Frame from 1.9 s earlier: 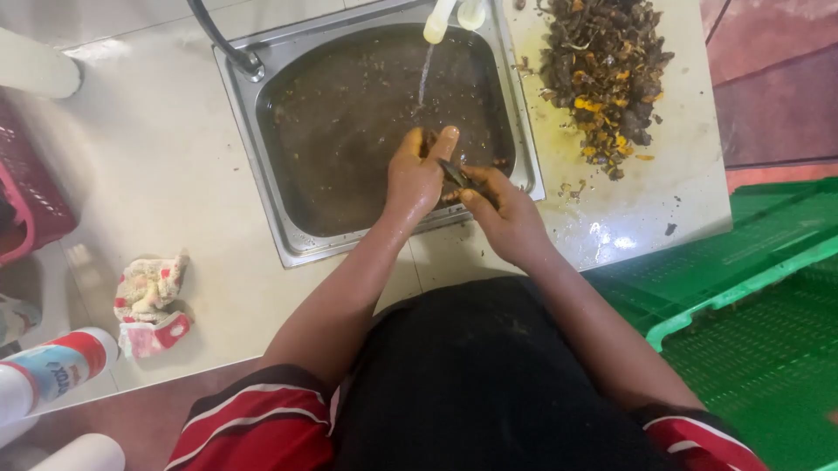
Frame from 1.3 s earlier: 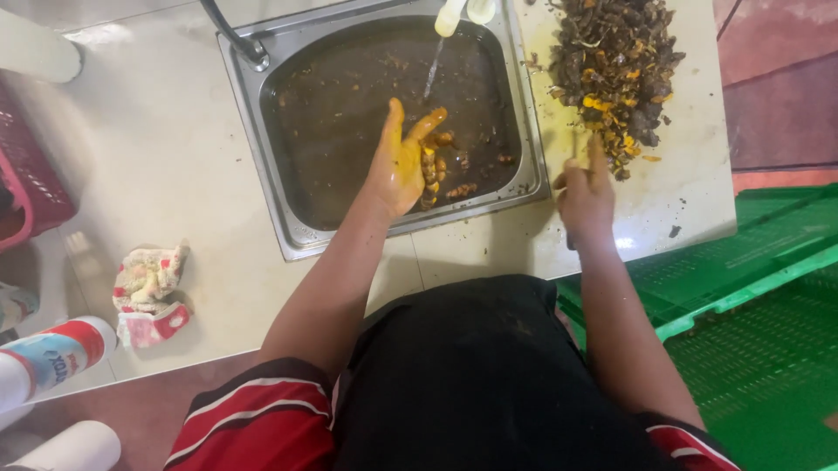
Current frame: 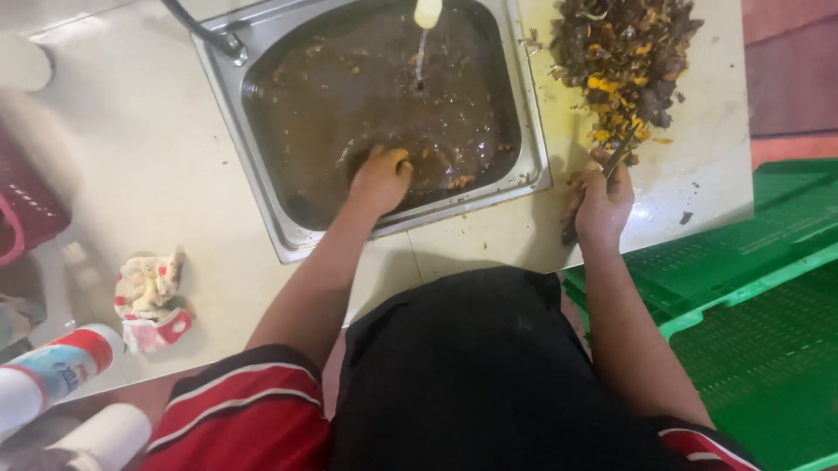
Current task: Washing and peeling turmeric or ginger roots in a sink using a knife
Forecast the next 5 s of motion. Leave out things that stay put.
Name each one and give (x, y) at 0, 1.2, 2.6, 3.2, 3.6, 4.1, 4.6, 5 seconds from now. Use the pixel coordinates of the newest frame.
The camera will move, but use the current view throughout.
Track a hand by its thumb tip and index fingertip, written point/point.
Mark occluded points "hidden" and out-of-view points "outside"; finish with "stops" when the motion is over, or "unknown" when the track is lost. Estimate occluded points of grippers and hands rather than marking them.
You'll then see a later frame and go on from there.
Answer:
small dark-handled knife: (600, 183) (502, 207) (461, 188) (443, 168) (447, 166) (575, 171) (444, 183) (541, 177)
long ridged turmeric root: hidden (407, 138) (436, 156) (420, 145) (433, 154) (420, 160) (428, 157) (432, 160)
left hand: (414, 166)/(411, 159) (394, 110)/(429, 128) (454, 161)/(448, 131) (420, 156)/(440, 148) (429, 159)/(448, 161) (411, 140)/(436, 145) (416, 135)/(441, 123) (414, 139)/(442, 132)
right hand: (593, 170)/(596, 156) (480, 201)/(473, 183) (447, 145)/(445, 161) (440, 185)/(428, 137) (446, 182)/(435, 149) (571, 148)/(589, 93) (446, 193)/(432, 150) (533, 157)/(543, 105)

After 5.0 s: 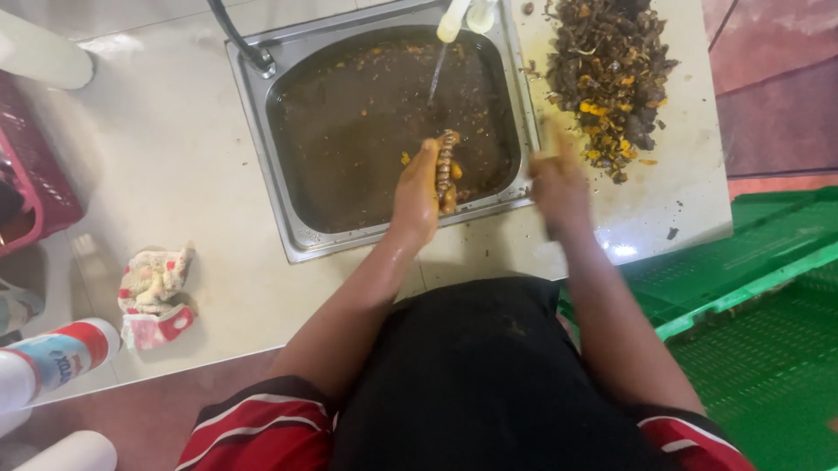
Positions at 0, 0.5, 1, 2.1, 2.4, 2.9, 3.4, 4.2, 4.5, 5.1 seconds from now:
small dark-handled knife: (546, 181) (472, 177) (517, 189) (569, 193) (581, 194) (578, 182) (579, 185) (506, 166) (529, 166) (511, 176)
long ridged turmeric root: (445, 165) (454, 167) (449, 172) (453, 182) hidden hidden hidden hidden hidden hidden
left hand: (430, 143)/(455, 141) (446, 130)/(469, 160) (435, 139)/(451, 170) (451, 143)/(454, 160) (349, 128)/(305, 135) (442, 104)/(420, 105) (469, 111)/(453, 125) (482, 117)/(465, 136) (461, 98)/(450, 129) (425, 116)/(434, 113)
right hand: (539, 162)/(548, 116) (475, 190)/(466, 143) (511, 170)/(506, 138) (487, 176)/(481, 145) (592, 162)/(615, 137) (571, 182)/(577, 160) (574, 177)/(577, 157) (492, 173)/(505, 163) (505, 152)/(505, 144) (485, 157)/(489, 144)

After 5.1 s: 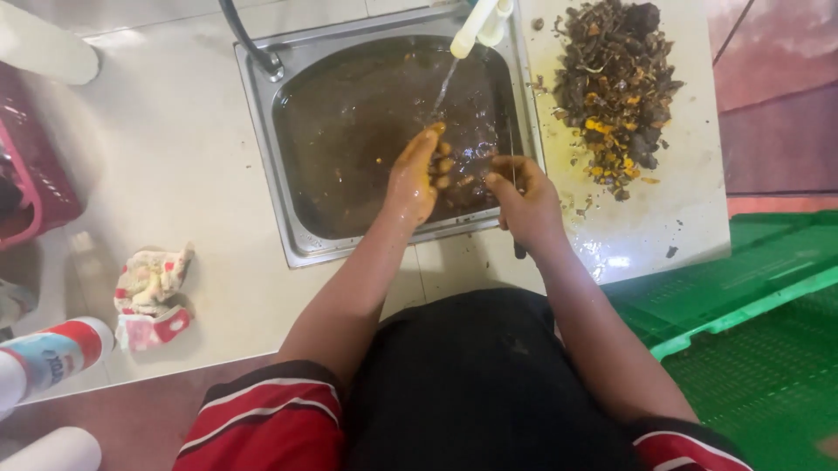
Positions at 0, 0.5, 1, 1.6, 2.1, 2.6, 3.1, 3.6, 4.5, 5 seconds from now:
small dark-handled knife: (516, 196) (510, 222) (486, 206) (460, 201) (578, 190) (469, 200) (545, 207) (505, 205) (587, 196) (475, 217)
knobby turmeric root: (436, 160) (415, 159) (439, 182) (442, 187) (448, 178) (456, 179) (463, 187) (465, 176) (454, 175) (463, 182)
left hand: (432, 131)/(441, 128) (393, 137)/(425, 164) (435, 131)/(437, 152) (437, 139)/(437, 158) (425, 139)/(464, 157) (445, 143)/(478, 158) (450, 156)/(470, 166) (460, 172)/(479, 168) (448, 160)/(466, 153) (455, 154)/(473, 146)
right hand: (492, 177)/(495, 163) (485, 209)/(486, 195) (474, 205)/(473, 162) (458, 211)/(458, 179) (574, 186)/(577, 151) (472, 208)/(466, 171) (544, 180)/(554, 147) (493, 205)/(492, 155) (586, 186)/(602, 159) (481, 229)/(472, 188)

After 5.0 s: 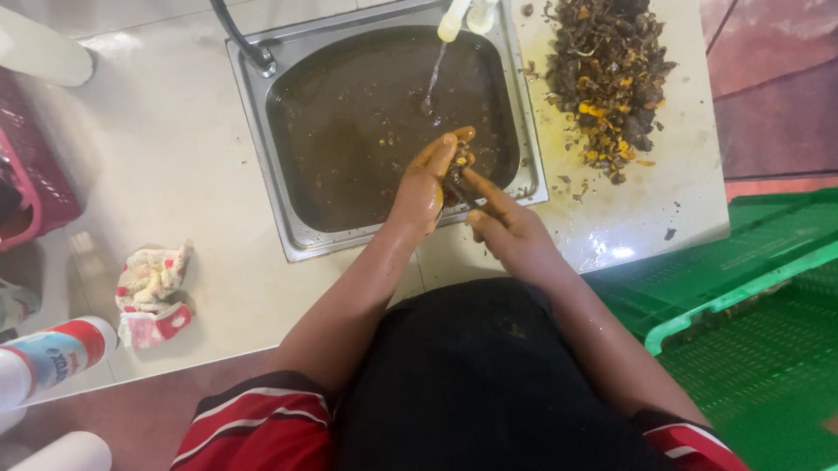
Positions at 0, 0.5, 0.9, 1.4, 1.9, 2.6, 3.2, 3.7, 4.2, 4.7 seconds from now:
small dark-handled knife: (471, 201) (471, 202) (477, 199) (474, 203) (563, 192) (548, 185) stops
left hand: (449, 139)/(467, 132) (453, 136)/(472, 132) (453, 141)/(475, 139) (453, 139)/(468, 132) (417, 144)/(417, 138) (444, 185)/(433, 187) (441, 162)/(460, 169) (433, 174)/(424, 158) (475, 171)/(472, 165) (464, 159)/(465, 150)
right hand: (477, 213)/(467, 173) (475, 212)/(466, 174) (484, 207)/(472, 178) (474, 211)/(464, 170) (563, 173)/(569, 138) (536, 177)/(539, 159) (535, 179)/(532, 165) stops

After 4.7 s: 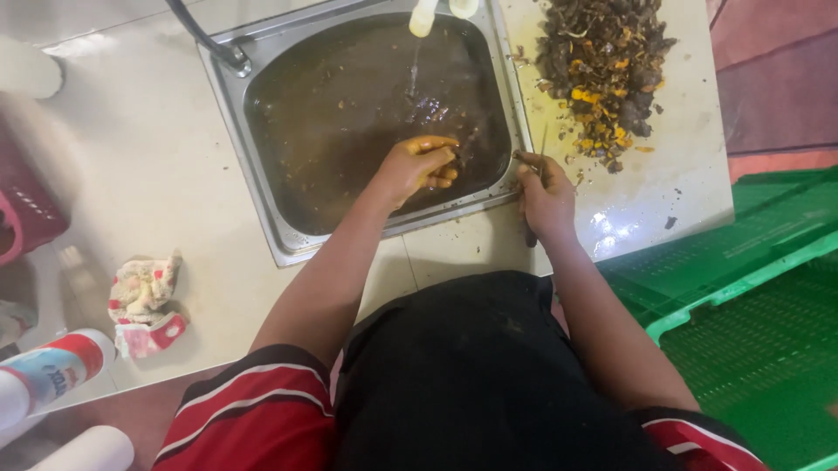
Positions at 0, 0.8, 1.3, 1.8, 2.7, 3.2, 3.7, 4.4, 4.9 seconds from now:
small dark-handled knife: (540, 181) (528, 189) (594, 174) (562, 178) (566, 184) (563, 182) (560, 180) (556, 180) (492, 180)
bunch of turmeric roots: hidden hidden hidden hidden (443, 160) (440, 162) (446, 167) (422, 172) (420, 173)
left hand: (452, 154)/(454, 143) (491, 173)/(485, 151) (397, 112)/(380, 91) (396, 66)/(380, 98) (443, 93)/(433, 119) (430, 105)/(428, 123) (467, 130)/(439, 110) (422, 151)/(416, 142) (437, 161)/(433, 145)
right hand: (525, 168)/(520, 158) (500, 184)/(512, 168) (574, 168)/(612, 131) (552, 175)/(552, 163) (556, 186)/(558, 168) (553, 182)/(555, 165) (550, 180)/(551, 163) (544, 176)/(546, 161) (459, 176)/(472, 148)

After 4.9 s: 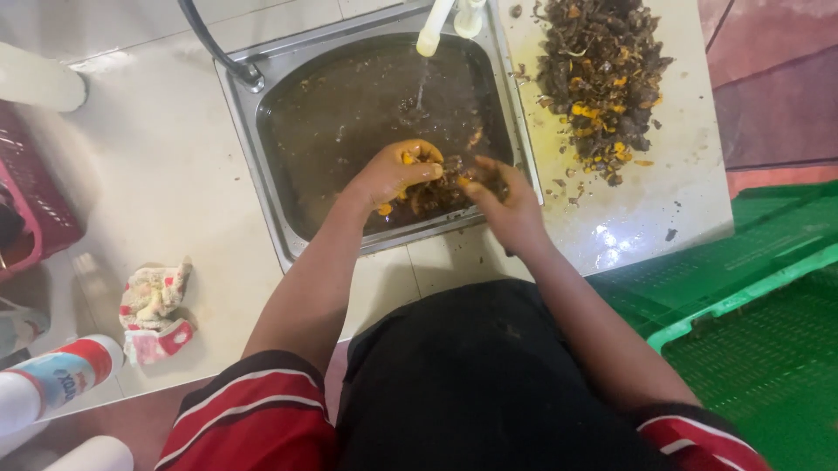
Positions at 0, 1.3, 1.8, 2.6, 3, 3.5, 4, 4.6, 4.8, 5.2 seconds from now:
small dark-handled knife: (496, 194) hidden (545, 188) (577, 178) (576, 181) (570, 178) (452, 180) (462, 182) (467, 178) (574, 183)
bunch of turmeric roots: (426, 186) (442, 182) (403, 184) (380, 189) (409, 178) (421, 172) hidden hidden hidden hidden
short turmeric piece: hidden hidden hidden hidden hidden hidden (432, 155) (439, 165) (449, 168) (442, 149)
left hand: (442, 175)/(439, 159) (449, 135)/(455, 158) (387, 112)/(378, 115) (340, 194)/(342, 193) (385, 148)/(354, 153) (417, 173)/(405, 149) (432, 158)/(450, 159) (442, 169)/(461, 168) (447, 171)/(467, 172) (437, 166)/(454, 165)
right hand: (464, 189)/(477, 162) (450, 182)/(461, 171) (541, 172)/(545, 150) (571, 169)/(566, 158) (571, 172)/(566, 161) (566, 166)/(559, 157) (451, 193)/(455, 141) (460, 194)/(459, 152) (466, 185)/(462, 152) (572, 158)/(579, 119)

